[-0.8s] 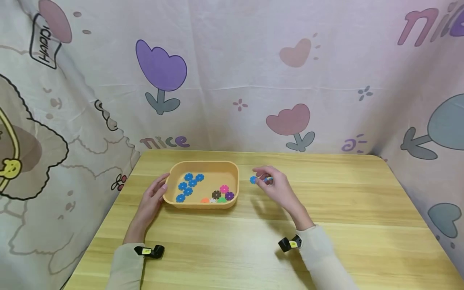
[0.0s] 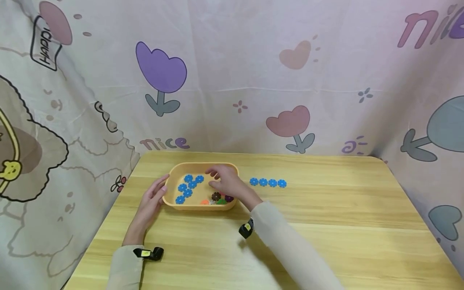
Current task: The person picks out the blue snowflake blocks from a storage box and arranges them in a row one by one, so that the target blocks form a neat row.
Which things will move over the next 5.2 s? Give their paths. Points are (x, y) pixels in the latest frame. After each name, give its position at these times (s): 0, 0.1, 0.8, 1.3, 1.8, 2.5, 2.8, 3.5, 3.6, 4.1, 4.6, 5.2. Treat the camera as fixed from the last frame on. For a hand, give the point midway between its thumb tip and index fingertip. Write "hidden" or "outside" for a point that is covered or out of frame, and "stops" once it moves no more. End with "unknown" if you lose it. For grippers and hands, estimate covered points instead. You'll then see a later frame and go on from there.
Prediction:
blue snowflake block: (199, 179) (199, 179) (199, 180) (202, 186) (203, 183) (216, 178) (226, 177) (251, 180) (254, 180) (279, 177) (294, 175) (293, 183)
right hand: (201, 180) (199, 179) (192, 185) (194, 188) (195, 185) (209, 178) (219, 178) (246, 182) (250, 182) (275, 180) (290, 177) (291, 184)

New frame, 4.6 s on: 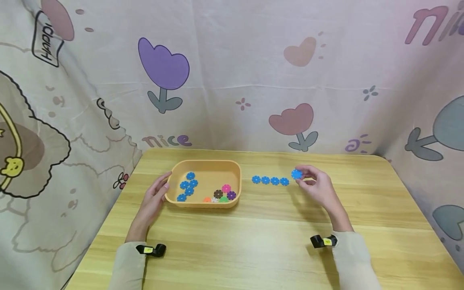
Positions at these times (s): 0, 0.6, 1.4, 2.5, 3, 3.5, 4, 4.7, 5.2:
right hand: (293, 176) (294, 182) (292, 183) (288, 179) (266, 179) (237, 178) (212, 179) (192, 181) (186, 181)

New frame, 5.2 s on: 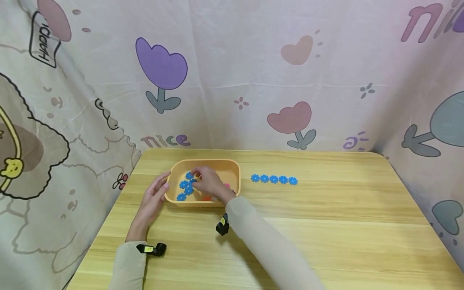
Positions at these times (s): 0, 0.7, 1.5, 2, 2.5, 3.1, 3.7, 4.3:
blue snowflake block: (192, 183) (192, 183) (195, 185) (199, 180) (206, 173) (221, 172) (242, 175) (271, 176)
right hand: (185, 181) (187, 185) (186, 188) (192, 182) (198, 174) (213, 174) (235, 176) (265, 178)

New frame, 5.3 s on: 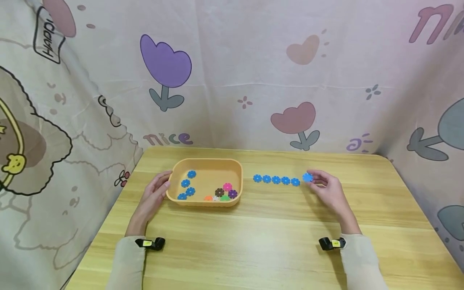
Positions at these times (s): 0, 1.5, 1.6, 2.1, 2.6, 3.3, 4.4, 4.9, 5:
right hand: (305, 179) (303, 184) (303, 184) (303, 178) (283, 179) (237, 181) (187, 183) (183, 189) (183, 191)

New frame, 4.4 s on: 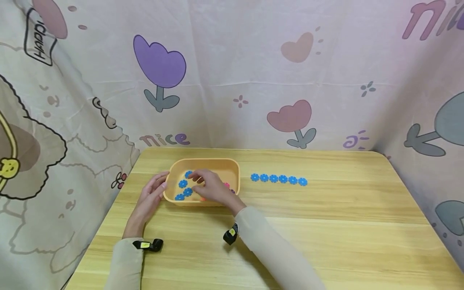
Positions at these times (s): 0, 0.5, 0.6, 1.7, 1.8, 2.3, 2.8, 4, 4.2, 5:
blue snowflake block: (187, 192) (187, 192) (187, 192) (191, 188) (193, 187) (198, 180) (212, 176) (259, 181) (270, 179) (304, 175)
right hand: (184, 184) (181, 190) (180, 191) (185, 188) (186, 186) (189, 180) (204, 178) (253, 183) (265, 182) (301, 177)

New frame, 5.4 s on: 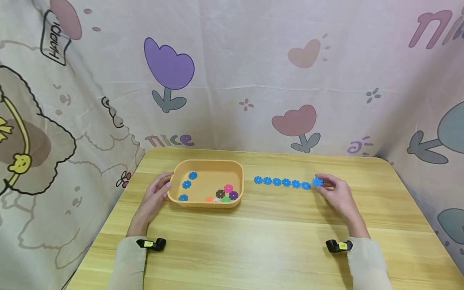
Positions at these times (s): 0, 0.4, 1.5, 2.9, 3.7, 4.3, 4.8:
right hand: (314, 183) (316, 186) (314, 187) (281, 181) (227, 177) (191, 184) (180, 191)

